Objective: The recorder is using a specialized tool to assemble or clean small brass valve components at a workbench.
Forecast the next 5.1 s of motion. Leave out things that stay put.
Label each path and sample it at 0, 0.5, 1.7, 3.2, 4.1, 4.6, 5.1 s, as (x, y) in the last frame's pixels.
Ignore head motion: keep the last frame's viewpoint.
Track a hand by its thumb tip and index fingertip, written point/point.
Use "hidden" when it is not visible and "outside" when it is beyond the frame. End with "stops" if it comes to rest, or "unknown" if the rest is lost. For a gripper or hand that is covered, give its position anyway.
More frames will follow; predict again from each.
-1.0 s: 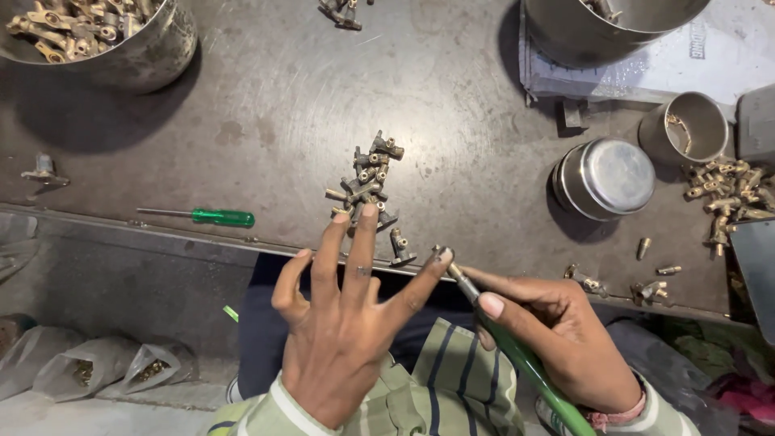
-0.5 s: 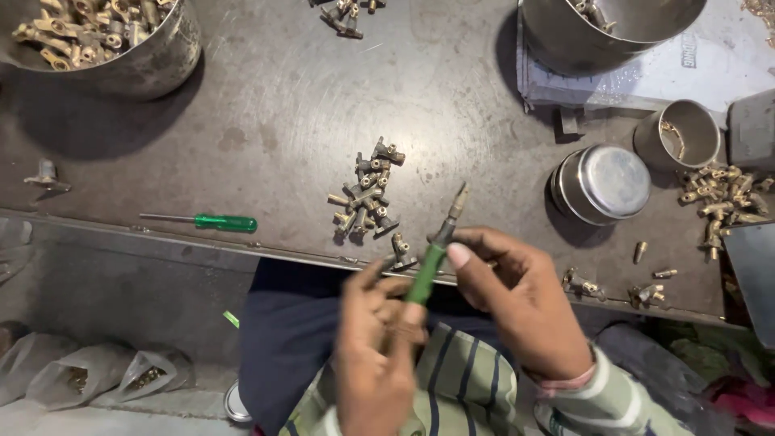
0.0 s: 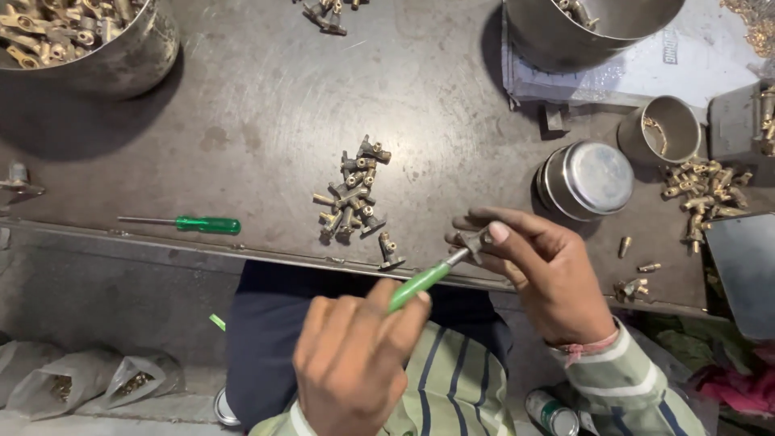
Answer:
green-handled tool with brass tip: (418, 285) (388, 307) (402, 301) (305, 303) (380, 308) (368, 302) (481, 311)
small brass valve body: (477, 243) (459, 264) (500, 218) hidden hidden hidden hidden
small brass valve body: (389, 252) (389, 252) (389, 252) (389, 252) (433, 259) (403, 245) hidden
left hand: (382, 319)/(399, 297) (357, 313)/(343, 271) (391, 315)/(378, 276) (299, 314)/(268, 285) (362, 320)/(344, 284) (347, 317)/(329, 281) (419, 316)/(386, 243)
right hand: (503, 232)/(481, 216) (481, 256)/(461, 224) (521, 214)/(499, 206) (413, 247)/(405, 228) (454, 259)/(446, 231) (416, 245)/(408, 225) (478, 271)/(455, 249)

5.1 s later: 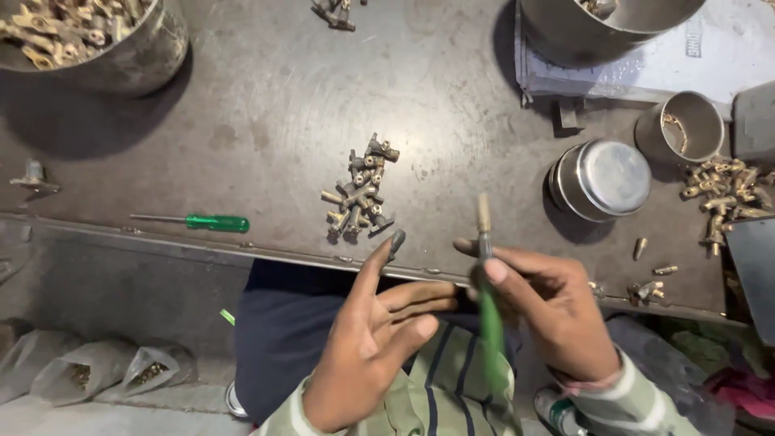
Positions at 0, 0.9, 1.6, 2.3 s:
green-handled tool with brass tip: (490, 312) (510, 351) (383, 290) (406, 289)
small brass valve body: hidden hidden (492, 229) (479, 244)
left hand: (427, 317)/(395, 241) (403, 311)/(429, 239) (363, 299)/(347, 266) (385, 302)/(383, 263)
right hand: (489, 272)/(464, 249) (480, 303)/(454, 269) (515, 216)/(488, 207) (495, 248)/(481, 222)

